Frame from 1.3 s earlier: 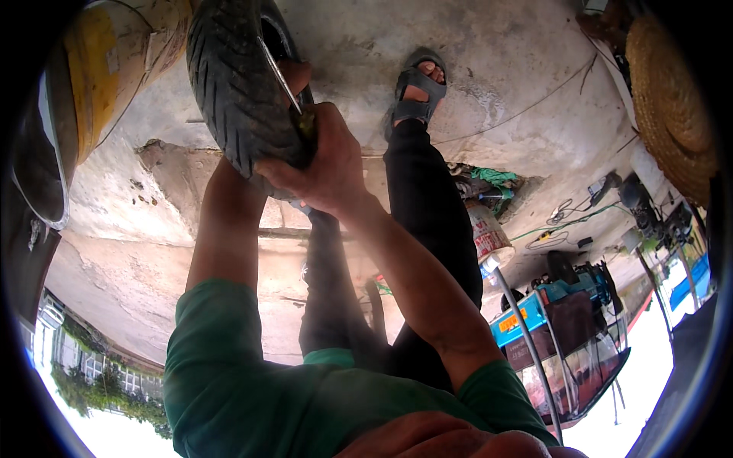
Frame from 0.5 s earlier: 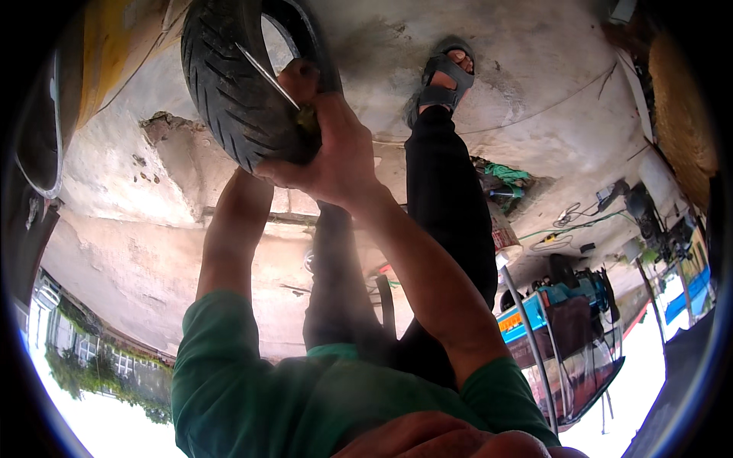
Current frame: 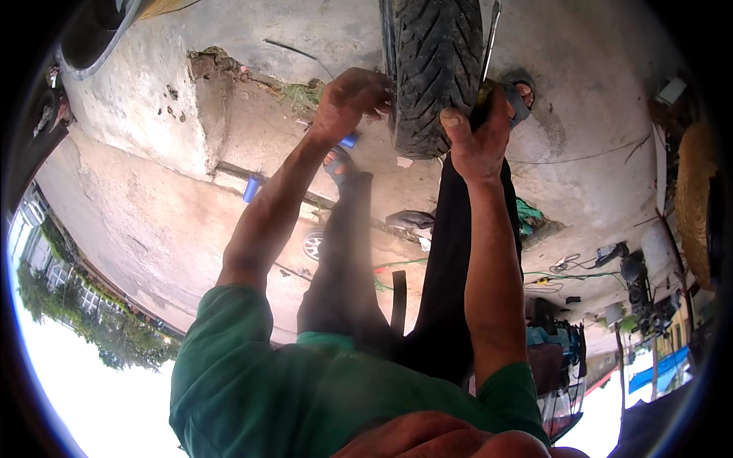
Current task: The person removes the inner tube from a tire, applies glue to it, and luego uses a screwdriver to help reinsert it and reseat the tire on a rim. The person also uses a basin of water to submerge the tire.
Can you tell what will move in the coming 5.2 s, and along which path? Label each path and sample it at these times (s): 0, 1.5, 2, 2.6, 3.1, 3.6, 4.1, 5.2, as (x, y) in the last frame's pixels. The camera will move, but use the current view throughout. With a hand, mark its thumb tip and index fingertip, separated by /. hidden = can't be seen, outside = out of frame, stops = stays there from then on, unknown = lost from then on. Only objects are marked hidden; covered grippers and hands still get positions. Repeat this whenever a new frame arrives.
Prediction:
black rubber tire: (433, 63) (435, 83) (438, 94) (454, 73) (395, 58) (395, 50) (400, 53) (392, 39)
yellow-handled screwdriver: (487, 63) (554, 95) (510, 76) (537, 101) (459, 99) (459, 97) (458, 98) (471, 85)
left hand: (373, 88)/(378, 81) (463, 195)/(443, 126) (448, 212)/(441, 154) (437, 159)/(452, 132) (385, 29)/(401, 26) (391, 43)/(393, 55) (420, 78)/(413, 80) (394, 56)/(392, 45)
right hand: (436, 111)/(464, 84) (515, 116)/(518, 93) (473, 125)/(491, 93) (467, 108)/(520, 102) (406, 122)/(479, 105) (423, 116)/(483, 105) (422, 121)/(483, 104) (434, 115)/(497, 110)

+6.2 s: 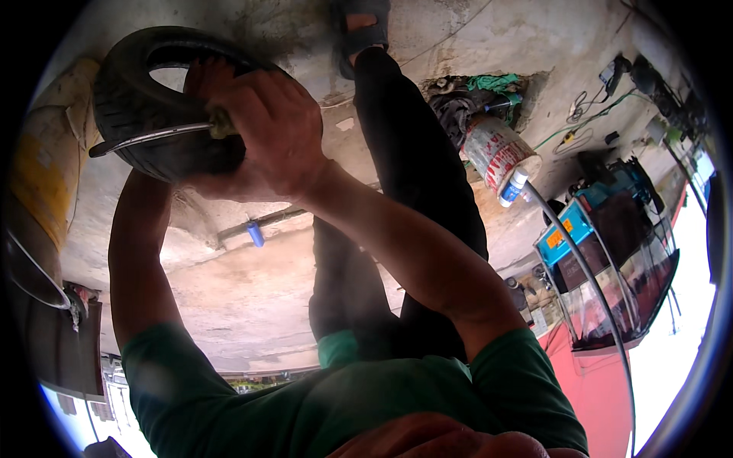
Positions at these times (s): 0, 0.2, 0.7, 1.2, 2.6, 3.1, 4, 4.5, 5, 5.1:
black rubber tire: (183, 97) (190, 100) (168, 109) (215, 81) (184, 40) (182, 54) (238, 26) (225, 28) (227, 31) (227, 34)
yellow-handled screwdriver: (178, 131) (172, 136) (170, 121) (201, 39) outside outside (220, 6) (220, 8) (220, 26) (215, 33)
left hand: (226, 80)/(219, 68) (228, 62)/(213, 51) (246, 78)/(232, 64) (280, 97)/(281, 72) (210, 69)/(256, 61) (141, 56)/outside (254, 55)/(246, 40) (286, 63)/(286, 50) (290, 65)/(296, 52) (289, 61)/(298, 47)
right hand: (192, 170)/(218, 110) (194, 167)/(219, 109) (188, 168)/(198, 103) (177, 136)/(214, 60) (186, 44)/outside (217, 35)/outside (196, 98)/(240, 18) (194, 106)/(236, 13) (197, 113)/(230, 37) (195, 120)/(229, 46)

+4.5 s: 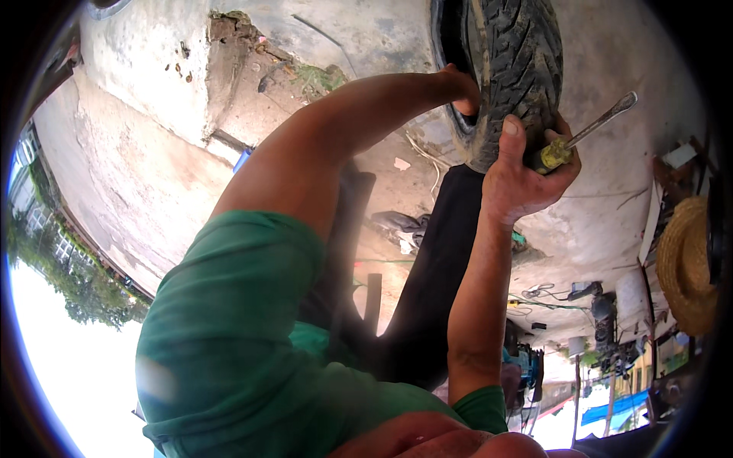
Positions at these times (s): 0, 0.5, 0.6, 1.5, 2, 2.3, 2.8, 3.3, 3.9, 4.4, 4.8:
black rubber tire: (499, 69) (494, 69) (491, 68) (427, 44) (430, 40) (430, 42) (427, 43) (439, 38) (446, 30) (439, 32) (440, 27)
yellow-handled screwdriver: (580, 136) (565, 133) (562, 131) (453, 138) (459, 135) (456, 139) (432, 140) (453, 136) (464, 117) (463, 123) (472, 113)
left hand: (462, 111)/(465, 100) (459, 112)/(465, 107) (460, 109)/(470, 107) (430, 99)/(441, 96) (426, 103)/(437, 99) (425, 105)/(436, 100) (423, 108)/(432, 102) (422, 108)/(431, 102) (412, 103)/(420, 96) stops
right hand: (500, 117)/(562, 126) (488, 116)/(548, 128) (485, 117)/(544, 130) (437, 141)/(489, 153) (443, 138)/(494, 152) (439, 143)/(490, 155) (426, 149)/(478, 160) (443, 145)/(492, 157) (446, 137)/(501, 144) (447, 140)/(499, 148) (451, 130)/(507, 139)

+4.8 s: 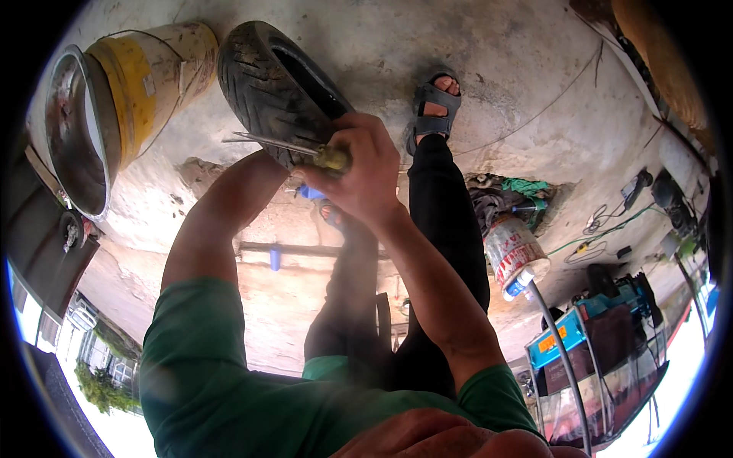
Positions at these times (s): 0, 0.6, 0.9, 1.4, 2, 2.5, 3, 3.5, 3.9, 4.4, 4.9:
black rubber tire: (284, 92) (282, 98) (287, 96) (278, 105) (283, 108) (277, 117) (278, 105) (272, 104) (271, 116) (279, 117) (262, 162)
yellow-handled screwdriver: (300, 150) (300, 164) (308, 159) (267, 184) (259, 185) (251, 181) (266, 166) (264, 170) (265, 178) (291, 166) (318, 209)
left hand: (340, 149)/(343, 138) (341, 151)/(344, 140) (341, 150)/(344, 138) (309, 92)/(307, 79) (301, 101)/(293, 91) (320, 135)/(315, 133) (307, 104)/(302, 99) (318, 151)/(316, 148) (321, 133)/(318, 128) (315, 140)/(326, 130) (221, 156)/(256, 134)
right hand: (305, 170)/(337, 143) (302, 180)/(332, 155) (305, 176)/(336, 152) (283, 189)/(310, 165) (276, 197)/(296, 174) (273, 192)/(294, 168) (275, 186)/(301, 165) (275, 185)/(305, 163) (281, 191)/(309, 170) (289, 189)/(318, 165) (294, 216)/(313, 201)

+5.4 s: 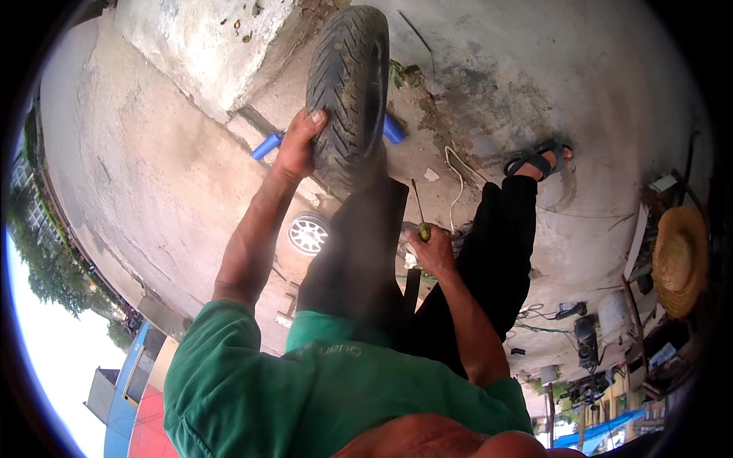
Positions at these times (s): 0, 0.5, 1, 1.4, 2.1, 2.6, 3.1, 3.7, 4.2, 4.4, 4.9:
black rubber tire: (347, 97) (230, 212) (255, 273) (273, 254) (307, 187) (318, 155) (355, 126) (397, 98) (409, 90) (415, 86) (417, 82)
yellow-handled screwdriver: (420, 214) (398, 286) (423, 287) (397, 275) (300, 143) (309, 126) (357, 92) (417, 61) (430, 42) (438, 37) (452, 39)
left hand: (320, 113)/(341, 100) (213, 228)/(230, 211) (248, 296)/(256, 273) (284, 289)/(283, 260) (343, 240)/(327, 216) (365, 197)/(347, 179) (405, 181)/(387, 161) (438, 145)/(423, 125) (400, 159)/(398, 153) (357, 184)/(357, 182) (343, 225)/(345, 223)
right hand: (407, 233)/(419, 238) (391, 300)/(396, 303) (416, 305)/(418, 311) (382, 265)/(387, 271) (305, 164)/(317, 153) (316, 150)/(326, 136) (360, 117)/(371, 103) (416, 73)/(425, 70) (425, 56)/(436, 50) (432, 50)/(445, 46) (447, 51)/(458, 51)

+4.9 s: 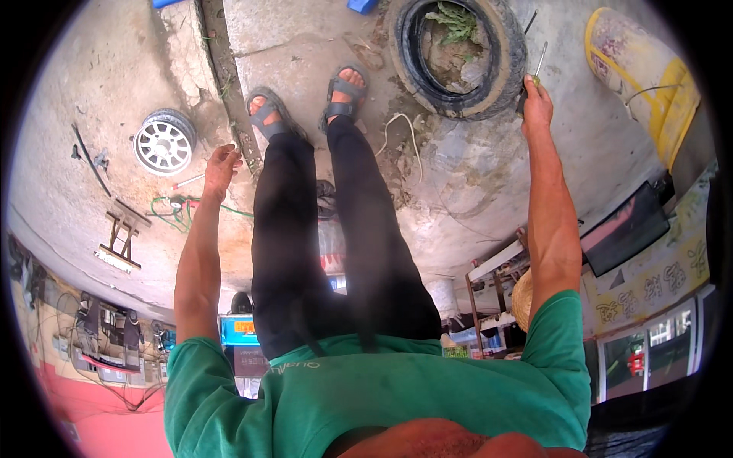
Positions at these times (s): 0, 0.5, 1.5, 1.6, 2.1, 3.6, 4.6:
black rubber tire: (457, 53) (457, 53) (447, 57) (447, 57) (445, 61) (450, 33) (438, 66)
yellow-handled screwdriver: (537, 72) (525, 14) (489, 116) (510, 67) (472, 20) (482, 3) (436, 139)
left hand: (236, 151)/(234, 147) (230, 160)/(230, 154) (240, 145)/(239, 139) (241, 146)/(240, 140) (246, 143)/(246, 138) (261, 127)/(260, 123) (403, 66)/(399, 61)
right hand: (526, 76)/(523, 77) (503, 24)/(524, 24) (463, 119)/(501, 103) (480, 71)/(508, 63) (456, 47)/(485, 45) (459, 21)/(491, 24) (425, 139)/(460, 126)

